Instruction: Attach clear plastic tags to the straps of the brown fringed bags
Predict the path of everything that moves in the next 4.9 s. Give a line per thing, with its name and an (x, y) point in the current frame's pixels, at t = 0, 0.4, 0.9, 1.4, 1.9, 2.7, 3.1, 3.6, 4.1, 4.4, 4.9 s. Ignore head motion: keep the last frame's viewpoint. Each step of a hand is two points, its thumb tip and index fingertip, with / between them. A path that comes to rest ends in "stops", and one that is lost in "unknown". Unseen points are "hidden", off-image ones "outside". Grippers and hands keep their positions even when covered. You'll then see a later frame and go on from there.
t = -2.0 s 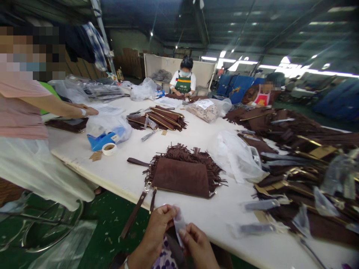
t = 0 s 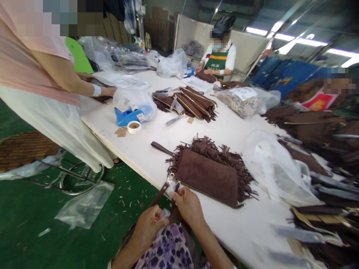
small clear plastic sleeve: (165, 215) (164, 219) (166, 212) (162, 217) (161, 217) (165, 208) (168, 206) (170, 208) (169, 208) (169, 205) (170, 209)
left hand: (166, 219)/(161, 221) (168, 206)/(166, 208) (170, 201)/(168, 204) (167, 208)/(161, 213) (166, 209)/(158, 214) (165, 209)/(161, 214) (168, 207)/(164, 212) (172, 205)/(168, 211) (170, 205)/(168, 213) (171, 202)/(169, 209) (174, 201)/(173, 206)

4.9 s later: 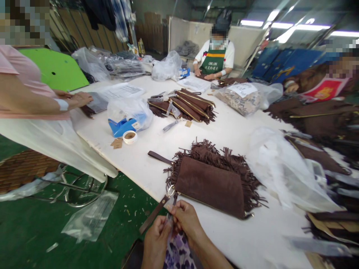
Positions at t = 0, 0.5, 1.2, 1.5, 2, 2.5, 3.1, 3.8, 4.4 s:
small clear plastic sleeve: (168, 228) (172, 230) (165, 233) (167, 236) (169, 233) (170, 233) (172, 246) (167, 241) (170, 242)
left hand: (172, 219)/(173, 223) (176, 210)/(177, 217) (169, 225)/(171, 235) (170, 225)/(173, 230) (176, 218)/(177, 218) (176, 218)/(177, 220) (178, 218)/(180, 221) (178, 218)/(181, 221) (181, 213)/(181, 218)
right hand: (169, 204)/(176, 212) (177, 201)/(179, 209) (181, 214)/(176, 214) (183, 214)/(176, 213) (182, 214)/(177, 214) (183, 214)/(177, 214) (181, 226)/(178, 238) (176, 235)/(174, 243) (177, 234)/(175, 249)

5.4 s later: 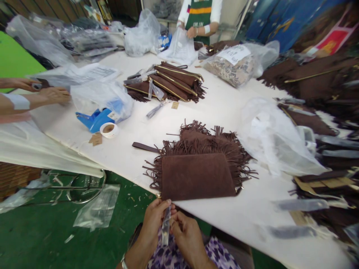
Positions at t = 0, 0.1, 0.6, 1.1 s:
small clear plastic sleeve: (165, 227) (167, 227) (170, 221) (167, 221)
left hand: (172, 200)/(171, 203) (171, 201)/(171, 202) (169, 206)/(173, 205) (170, 205)/(173, 206)
right hand: (174, 222)/(170, 228) (175, 222)/(170, 227) (176, 215)/(172, 221) (178, 213)/(173, 216)

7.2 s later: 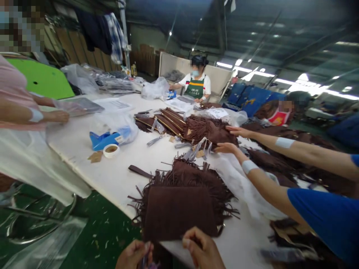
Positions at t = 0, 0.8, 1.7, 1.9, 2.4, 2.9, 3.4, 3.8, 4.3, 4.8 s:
small clear plastic sleeve: (177, 251) (140, 262) (137, 265) (139, 264) (140, 262) (140, 263) (141, 263) outside outside outside
brown fringed bag: hidden (174, 210) (174, 209) (174, 208) (174, 208) (174, 208) (175, 208) (176, 210) (177, 213) (179, 217)
right hand: (186, 238)/(187, 243) (151, 241)/(146, 249) (154, 242)/(147, 235) (157, 242)/(149, 233) (153, 248)/(150, 248) (153, 240)/(150, 247) (153, 241)/(152, 249) (155, 246)/(152, 255) (157, 251)/(154, 264) (152, 257)/outside

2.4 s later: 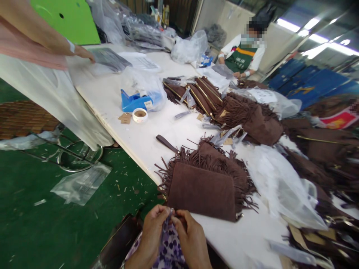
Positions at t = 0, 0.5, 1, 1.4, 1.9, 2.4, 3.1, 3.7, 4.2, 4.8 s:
small clear plastic sleeve: (167, 226) (167, 227) (167, 227) (166, 232) (166, 240) (165, 246) (167, 252) (166, 251) (169, 257) (169, 256)
brown fringed bag: (202, 191) (202, 191) (202, 191) (203, 192) (203, 196) (203, 198) (202, 202) (201, 202) stops
left hand: (170, 209)/(170, 214) (170, 210)/(170, 214) (169, 210)/(170, 213) (172, 212)/(171, 217) (176, 221)/(173, 223) (176, 229)/(172, 230) (178, 237)/(173, 232) (176, 237)/(172, 234) stops
right hand: (179, 219)/(175, 217) (179, 212)/(175, 217) (179, 212)/(176, 218) (179, 217)/(175, 222) (181, 221)/(176, 229) (175, 224)/(174, 234) (175, 228)/(174, 242) (171, 231)/(171, 232) (179, 234)/(175, 234) (178, 235)/(174, 234)

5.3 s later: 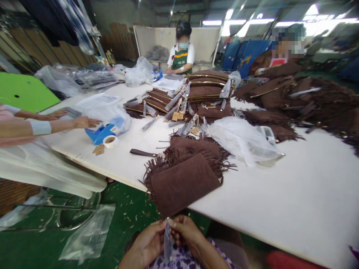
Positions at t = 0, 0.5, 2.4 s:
small clear plastic sleeve: (167, 240) (170, 239) (162, 224)
left hand: (170, 223)/(171, 222) (170, 225)/(171, 222) (170, 207)/(173, 209)
right hand: (168, 219)/(174, 227) (173, 235)/(169, 231) (160, 223)/(160, 226)

